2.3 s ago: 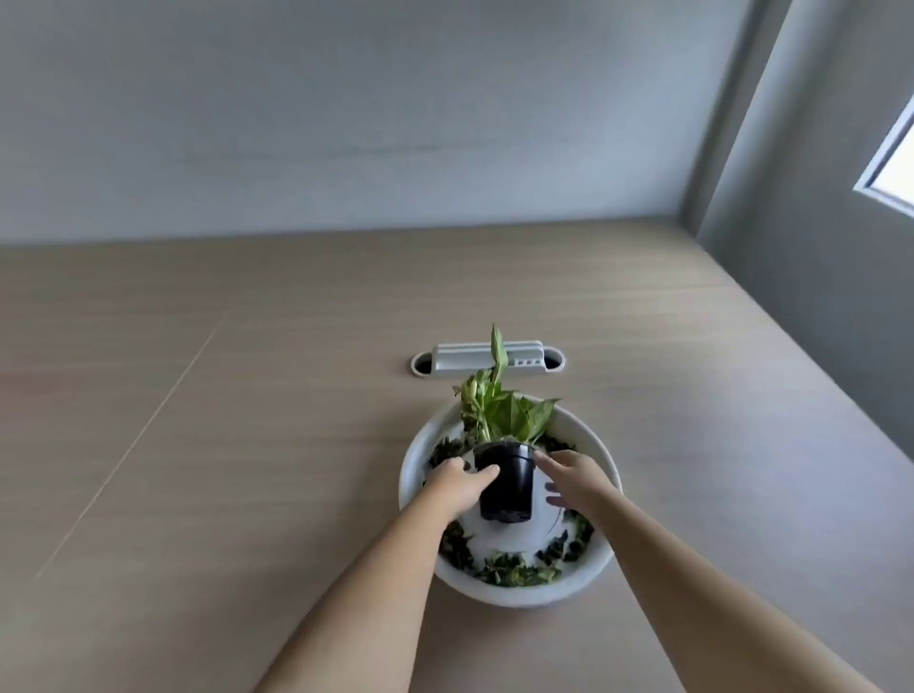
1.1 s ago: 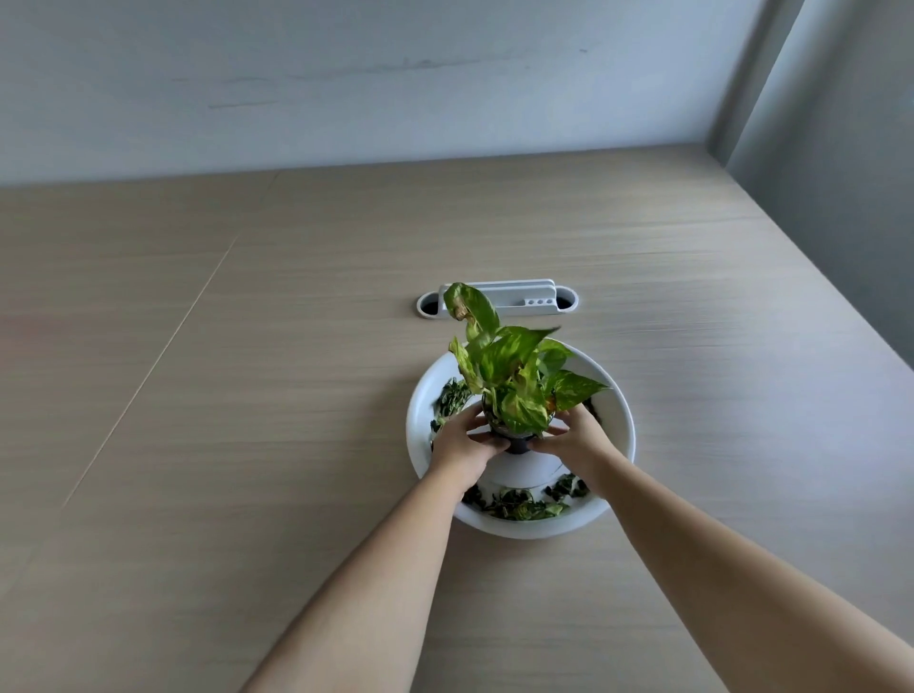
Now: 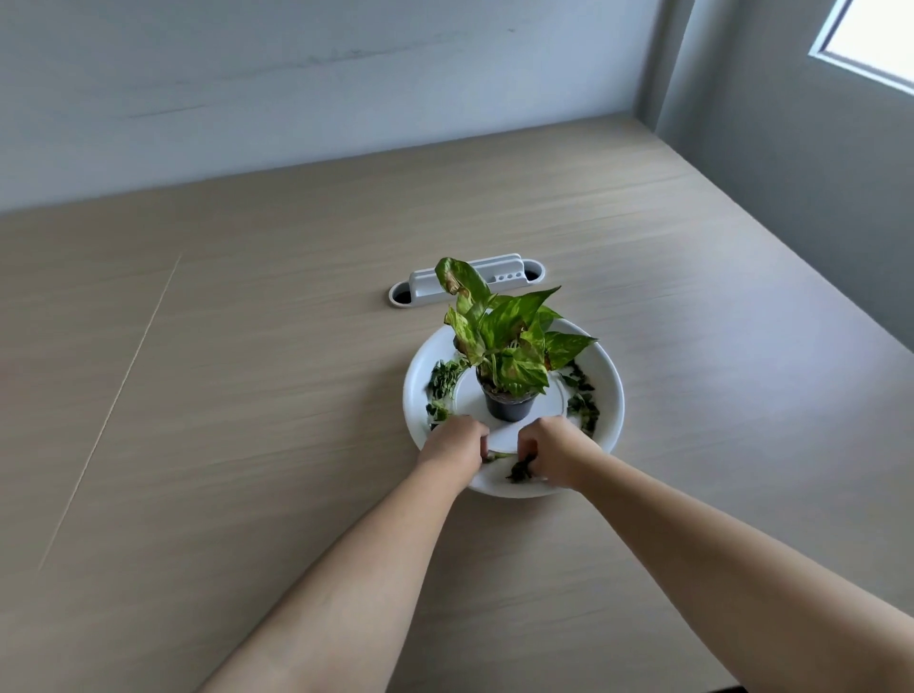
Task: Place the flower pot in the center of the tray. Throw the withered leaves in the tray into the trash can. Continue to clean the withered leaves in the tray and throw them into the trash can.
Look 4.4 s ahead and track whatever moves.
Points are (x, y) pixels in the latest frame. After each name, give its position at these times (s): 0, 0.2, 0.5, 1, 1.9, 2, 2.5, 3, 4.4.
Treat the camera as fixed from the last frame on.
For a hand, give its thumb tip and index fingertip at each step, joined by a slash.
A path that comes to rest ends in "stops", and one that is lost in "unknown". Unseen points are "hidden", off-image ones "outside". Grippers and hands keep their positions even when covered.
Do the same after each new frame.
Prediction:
bunch of withered leaves: (488, 457) (480, 444) (499, 442) outside outside outside hidden hidden hidden
bunch of withered leaves: (523, 469) (527, 446) (562, 432) outside outside outside hidden hidden hidden
pinch of withered leaves: hidden hidden hidden hidden hidden hidden hidden (605, 530) (508, 463)
pinch of withered leaves: hidden hidden hidden (732, 505) (732, 505) (732, 505) (732, 505) (732, 505) (576, 443)
left hand: (467, 451)/(481, 454) (483, 432)/(487, 430) (507, 436)/(502, 427) outside outside outside outside outside (498, 463)/(501, 464)
right hand: (541, 460)/(523, 461) (532, 445)/(526, 441) (560, 436)/(566, 427) outside outside outside outside outside (584, 432)/(569, 448)

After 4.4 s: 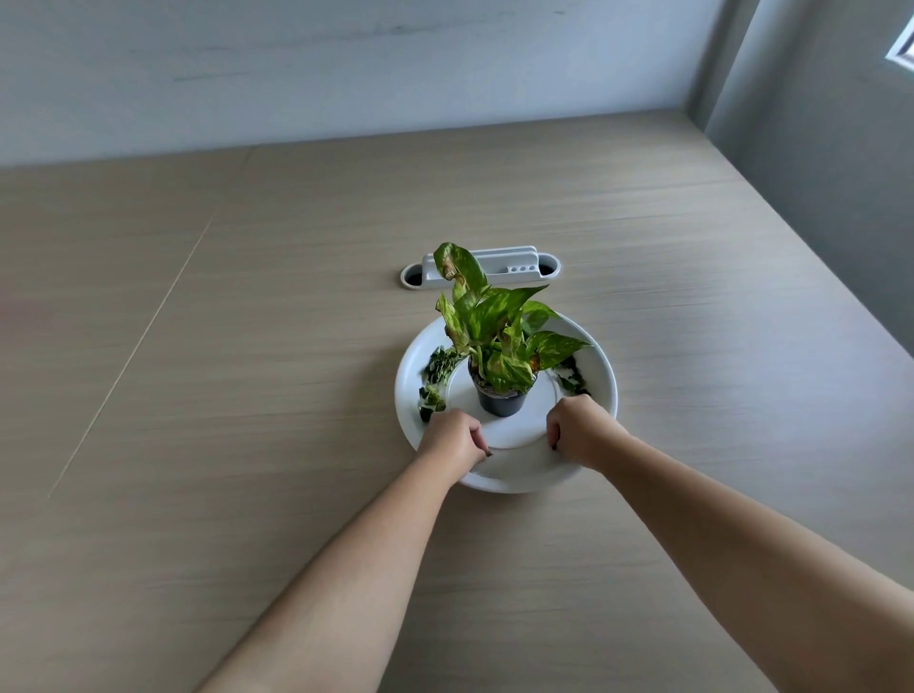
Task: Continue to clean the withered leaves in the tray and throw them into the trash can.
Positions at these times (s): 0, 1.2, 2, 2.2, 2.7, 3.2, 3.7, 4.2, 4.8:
pinch of withered leaves: (484, 453) outside hidden hidden hidden hidden hidden hidden hidden
pinch of withered leaves: (554, 443) outside hidden hidden hidden hidden hidden hidden hidden
small clump of withered leaves: (428, 407) (428, 407) (428, 407) (428, 407) (428, 407) (428, 407) (441, 424) (445, 420) (438, 399)
small clump of withered leaves: (574, 384) (574, 384) (574, 384) (574, 384) (574, 384) (574, 384) (570, 400) (563, 426) (585, 401)
left hand: (479, 453)/(483, 454) outside outside outside outside (445, 449)/(450, 448) (447, 435)/(441, 403) (440, 422)/(442, 437) (429, 404)/(443, 405)
right hand: (570, 434)/(553, 447) outside outside outside outside (579, 451)/(555, 449) (579, 431)/(559, 418) (575, 424)/(567, 430) (593, 409)/(583, 409)

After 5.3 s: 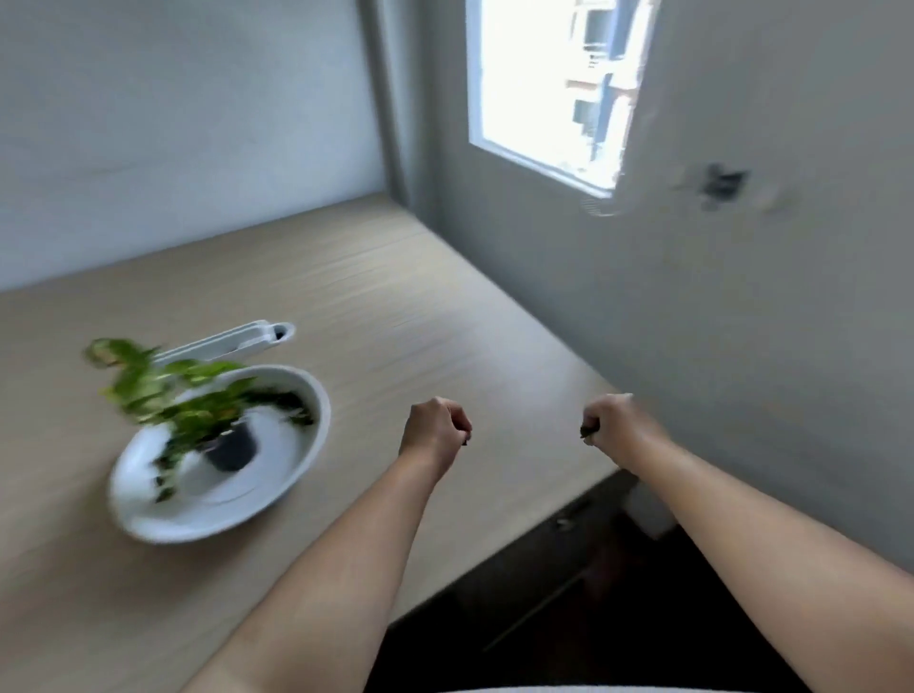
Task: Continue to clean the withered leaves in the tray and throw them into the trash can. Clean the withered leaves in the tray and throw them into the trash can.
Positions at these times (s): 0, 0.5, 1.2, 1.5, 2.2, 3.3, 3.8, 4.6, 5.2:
round white tray: (223, 453) (223, 453) (223, 453) (223, 453) (223, 453) (208, 459) stops
small clump of withered leaves: (466, 436) (782, 532) hidden hidden hidden hidden hidden hidden hidden
small clump of withered leaves: (588, 429) (905, 619) hidden hidden hidden hidden hidden hidden hidden
bunch of withered leaves: hidden hidden hidden hidden hidden outside outside (42, 506) (45, 506)
pinch of withered leaves: hidden hidden hidden hidden hidden outside outside (57, 498) (66, 492)
left hand: (456, 439)/(472, 438) (770, 535)/(777, 539) (760, 535)/(764, 520) (754, 483)/(753, 465) (262, 508)/(257, 487) (145, 553)/(151, 532) (146, 549)/(151, 528) (203, 527)/(192, 514) (186, 521)/(197, 518)
right hand: (591, 440)/(582, 443) (905, 635)/(894, 625) (851, 613)/(850, 601) (844, 531)/(837, 522) (373, 459)/(366, 461) (261, 511)/(245, 511) (247, 514)/(240, 511) (203, 520)/(225, 496) (254, 482)/(241, 497)

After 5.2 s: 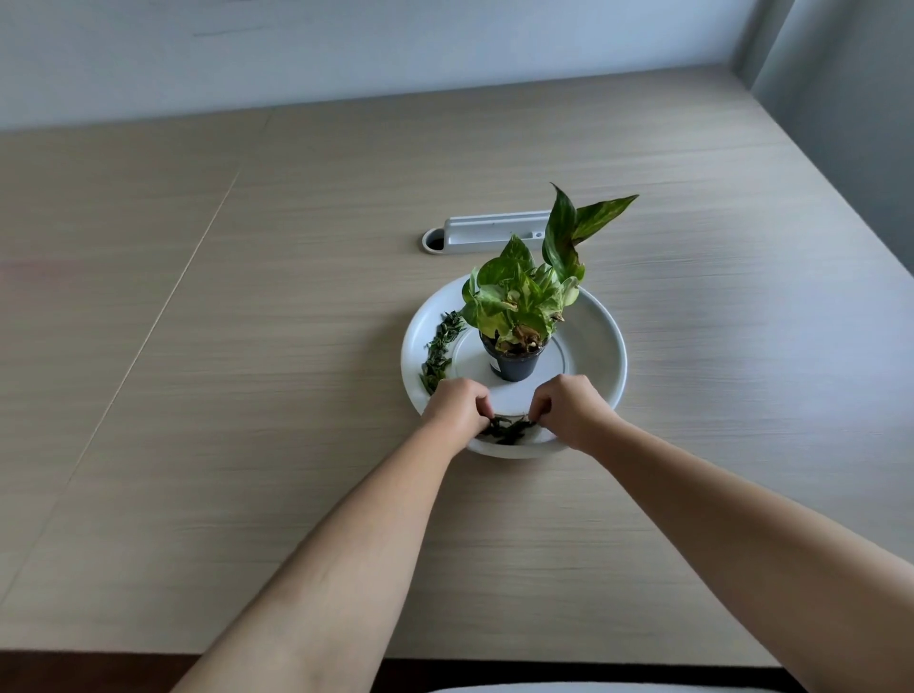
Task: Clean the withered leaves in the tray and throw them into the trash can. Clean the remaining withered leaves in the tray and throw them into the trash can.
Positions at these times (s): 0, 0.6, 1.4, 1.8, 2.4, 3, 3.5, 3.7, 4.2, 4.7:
bunch of withered leaves: (493, 427) (447, 407) (520, 448) hidden hidden hidden hidden hidden hidden hidden
pinch of withered leaves: (523, 426) (488, 436) (593, 434) outside hidden hidden hidden hidden hidden hidden
left hand: (479, 417)/(488, 418) (454, 399)/(459, 395) (518, 415)/(522, 411) outside outside outside outside outside (577, 465)/(575, 471) (454, 433)/(456, 422)
right hand: (553, 411)/(535, 419) (500, 436)/(512, 418) (592, 410)/(595, 400) outside outside outside outside outside (717, 500)/(703, 507) (554, 455)/(543, 442)

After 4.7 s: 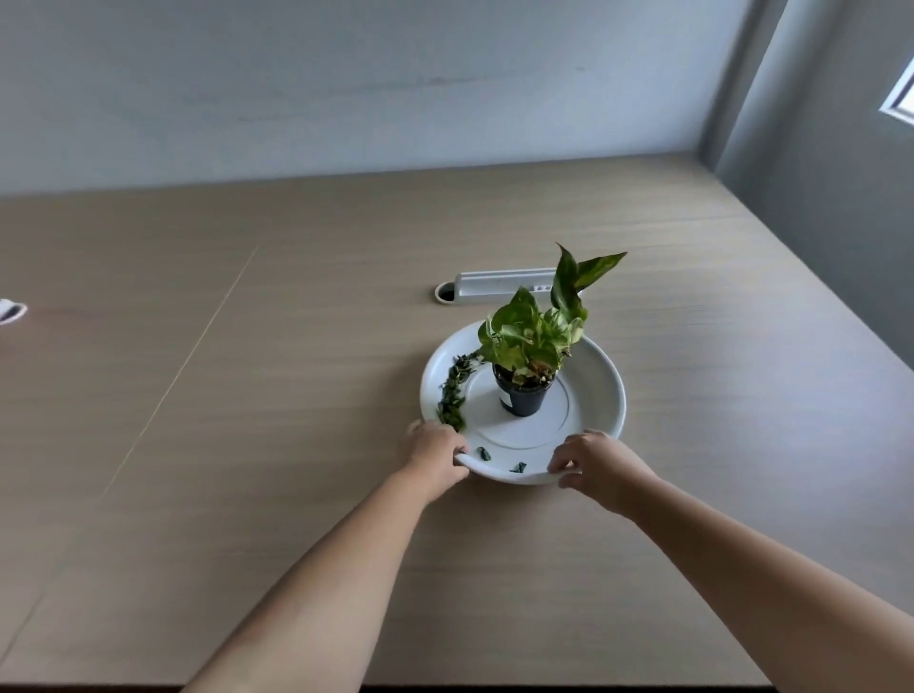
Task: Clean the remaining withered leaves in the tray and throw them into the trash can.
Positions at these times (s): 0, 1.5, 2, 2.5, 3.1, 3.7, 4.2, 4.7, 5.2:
bunch of withered leaves: (453, 397) (453, 397) (453, 397) (453, 397) (523, 465) (524, 469) (499, 443) (681, 468) outside
pinch of withered leaves: (518, 467) (577, 424) (559, 454) (559, 448) (561, 458) (547, 466) (558, 433) (752, 478) outside
left hand: (470, 462)/(470, 452) (491, 493)/(482, 469) (497, 494)/(486, 467) (492, 484)/(474, 466) (533, 468)/(515, 439) (511, 460)/(525, 457) (504, 444)/(502, 437) (693, 477)/(705, 476) outside
right hand: (563, 482)/(552, 471) (597, 425)/(586, 435) (567, 449)/(553, 445) (576, 442)/(560, 458) (579, 440)/(553, 443) (558, 461)/(547, 467) (569, 445)/(563, 440) (765, 500)/(758, 493) outside

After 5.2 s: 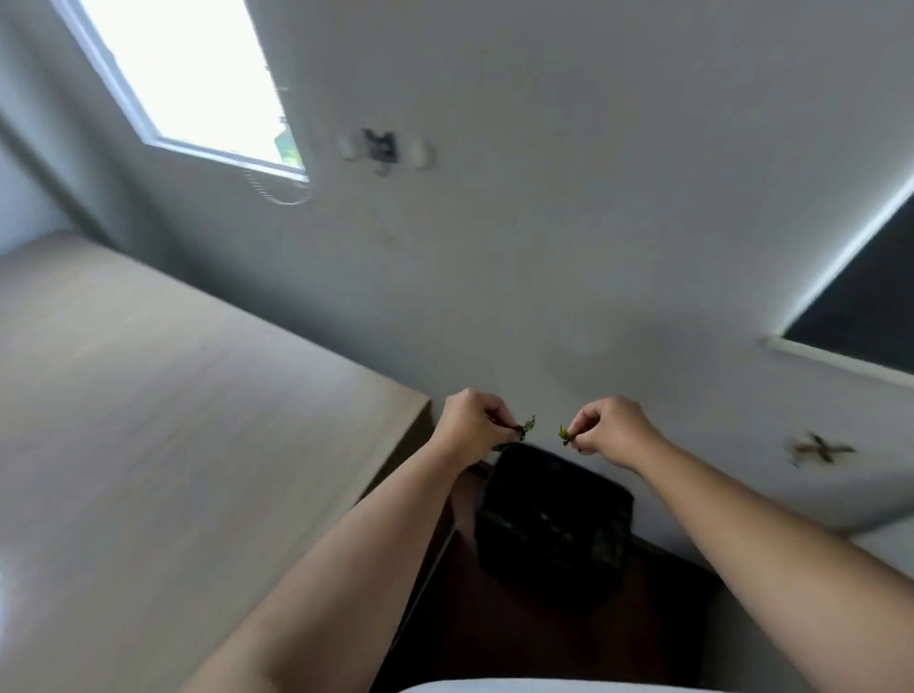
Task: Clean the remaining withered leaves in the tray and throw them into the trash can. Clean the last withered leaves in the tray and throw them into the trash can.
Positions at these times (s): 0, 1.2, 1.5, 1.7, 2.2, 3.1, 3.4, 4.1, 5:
left hand: (515, 437)/(510, 431) (489, 407)/(487, 400) (260, 482)/(258, 475) outside/(4, 668) outside outside outside outside outside
right hand: (578, 452)/(572, 442) (554, 407)/(551, 415) (350, 448)/(348, 453) (155, 554)/(156, 560) outside outside outside outside outside

